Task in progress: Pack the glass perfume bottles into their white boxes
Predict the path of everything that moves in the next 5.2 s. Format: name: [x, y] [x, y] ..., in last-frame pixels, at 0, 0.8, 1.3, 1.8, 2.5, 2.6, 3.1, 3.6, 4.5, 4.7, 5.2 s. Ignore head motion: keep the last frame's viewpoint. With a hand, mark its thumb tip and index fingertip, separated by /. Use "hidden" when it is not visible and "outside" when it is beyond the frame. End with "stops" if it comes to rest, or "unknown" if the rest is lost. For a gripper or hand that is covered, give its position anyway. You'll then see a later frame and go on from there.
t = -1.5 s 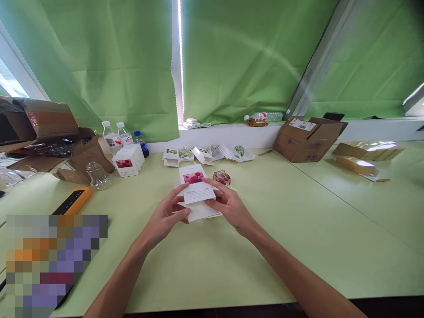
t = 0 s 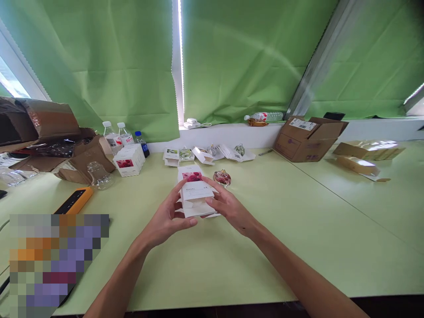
left hand: [196, 217]/[187, 179] [190, 202]/[188, 183] [191, 203]/[189, 185] [189, 202]/[188, 184] [190, 202]/[189, 181] [191, 202]/[189, 181] [192, 205]/[189, 181] [192, 207]/[188, 181] stops
right hand: [207, 199]/[202, 177] [205, 202]/[201, 182] [205, 202]/[201, 183] [204, 205]/[199, 188] [205, 203]/[198, 185] [205, 204]/[198, 185] [205, 205]/[198, 186] [204, 208]/[198, 186] [205, 205]/[199, 185] stops

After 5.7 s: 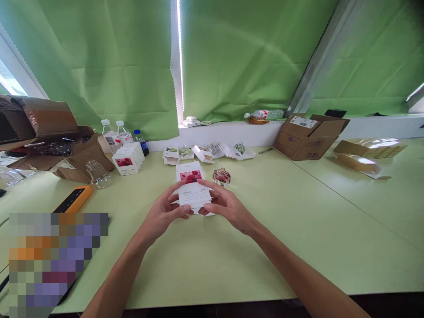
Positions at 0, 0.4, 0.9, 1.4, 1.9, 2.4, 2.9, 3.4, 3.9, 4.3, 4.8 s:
white perfume box with red flower print: [192, 185] [191, 186] [191, 186] [191, 187] [190, 186] [190, 187] [189, 183] [190, 190] [190, 196] [187, 196] [179, 188]
left hand: [190, 205]/[187, 181] [189, 203]/[186, 181] [190, 205]/[187, 183] [190, 205]/[188, 184] [191, 206]/[187, 186] [190, 205]/[187, 186] [185, 197]/[176, 175] [184, 194]/[190, 186] [190, 200]/[190, 184] [191, 202]/[193, 188] [173, 189]/[171, 181]
right hand: [206, 206]/[199, 182] [206, 208]/[199, 183] [206, 206]/[199, 184] [205, 206]/[198, 185] [204, 206]/[198, 186] [204, 205]/[197, 186] [204, 201]/[196, 185] [202, 203]/[202, 175] [198, 209]/[195, 182] [196, 213]/[195, 181] [199, 209]/[193, 186]

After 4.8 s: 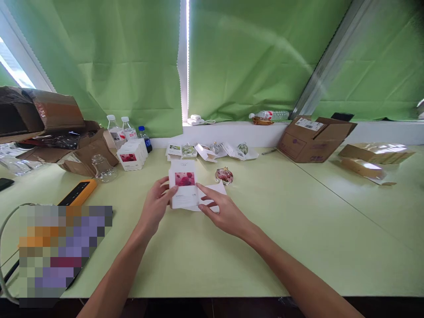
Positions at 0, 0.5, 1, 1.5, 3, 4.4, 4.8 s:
white perfume box with red flower print: [184, 185] [159, 185] [153, 188] stops
plain white cardboard insert: [205, 197] [205, 197] [200, 196] [198, 197] [199, 194] [204, 204] [203, 212]
left hand: [178, 185]/[175, 178] [154, 180]/[145, 176] [173, 189]/[172, 184] [180, 200]/[178, 184] [190, 199]/[191, 189] [185, 198]/[188, 193] [186, 197]/[188, 196]
right hand: [203, 206]/[197, 184] [203, 209]/[194, 199] [216, 192]/[212, 185] [224, 199]/[218, 188] [210, 194]/[207, 187] [218, 197]/[206, 192] [216, 202]/[206, 197]

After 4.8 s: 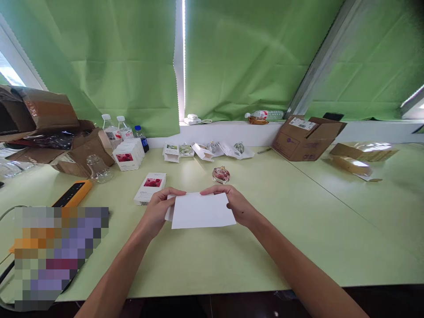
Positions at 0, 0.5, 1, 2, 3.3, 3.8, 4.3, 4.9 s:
plain white cardboard insert: [201, 210] [203, 219] [201, 219] [196, 212] [187, 192] [192, 194] [192, 190] [188, 185]
left hand: [183, 196]/[185, 195] [182, 200]/[187, 199] [188, 199]/[188, 198] [190, 198]/[188, 195] [176, 187]/[180, 188] [177, 188]/[184, 188] [177, 188]/[184, 187] [173, 186]/[177, 182]
right hand: [213, 201]/[203, 195] [217, 206]/[204, 202] [209, 200]/[201, 201] [205, 198]/[200, 198] [201, 198]/[194, 194] [202, 196]/[197, 202] [205, 189]/[198, 189] [204, 203]/[196, 186]

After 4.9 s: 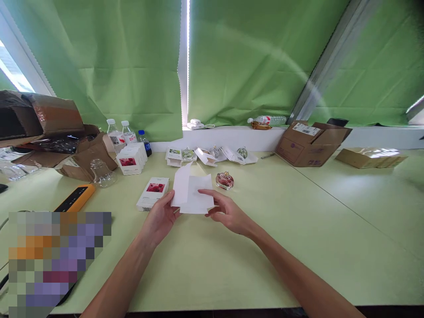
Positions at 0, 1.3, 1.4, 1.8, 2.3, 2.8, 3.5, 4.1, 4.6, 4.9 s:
left hand: [177, 192]/[180, 188] [181, 195]/[185, 191] [180, 194]/[184, 190] [179, 194]/[182, 190] [180, 194]/[184, 190] [181, 195]/[187, 192] [183, 194]/[191, 192] [184, 195]/[192, 196] [188, 198]/[189, 192] [189, 198]/[190, 193]
right hand: [209, 211]/[200, 192] [204, 203]/[204, 188] [206, 202]/[209, 180] [215, 190]/[204, 192] [213, 192]/[207, 205] [210, 195]/[206, 208] [207, 200]/[205, 213] [209, 200]/[207, 214] [209, 200]/[203, 201] [209, 200]/[204, 205]

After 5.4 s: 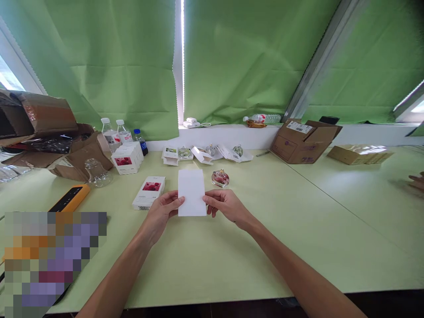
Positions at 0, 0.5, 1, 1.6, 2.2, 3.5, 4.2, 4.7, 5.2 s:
white perfume box with red flower print: [149, 192] [149, 192] [149, 192] [161, 184] [171, 185] [178, 193] stops
plain white cardboard insert: [191, 193] [192, 194] [196, 191] [196, 190] [197, 190] [206, 178] [203, 181] stops
left hand: [185, 197]/[187, 192] [185, 199]/[186, 193] [178, 193]/[179, 189] [164, 193]/[158, 185] [167, 188]/[173, 186] [175, 193]/[172, 189] [174, 192]/[156, 172] [173, 192]/[166, 177] [170, 189]/[167, 186]
right hand: [205, 198]/[201, 204] [204, 200]/[199, 202] [206, 196]/[205, 200] [206, 195]/[205, 201] [207, 194]/[206, 199] [215, 186]/[212, 185] stops

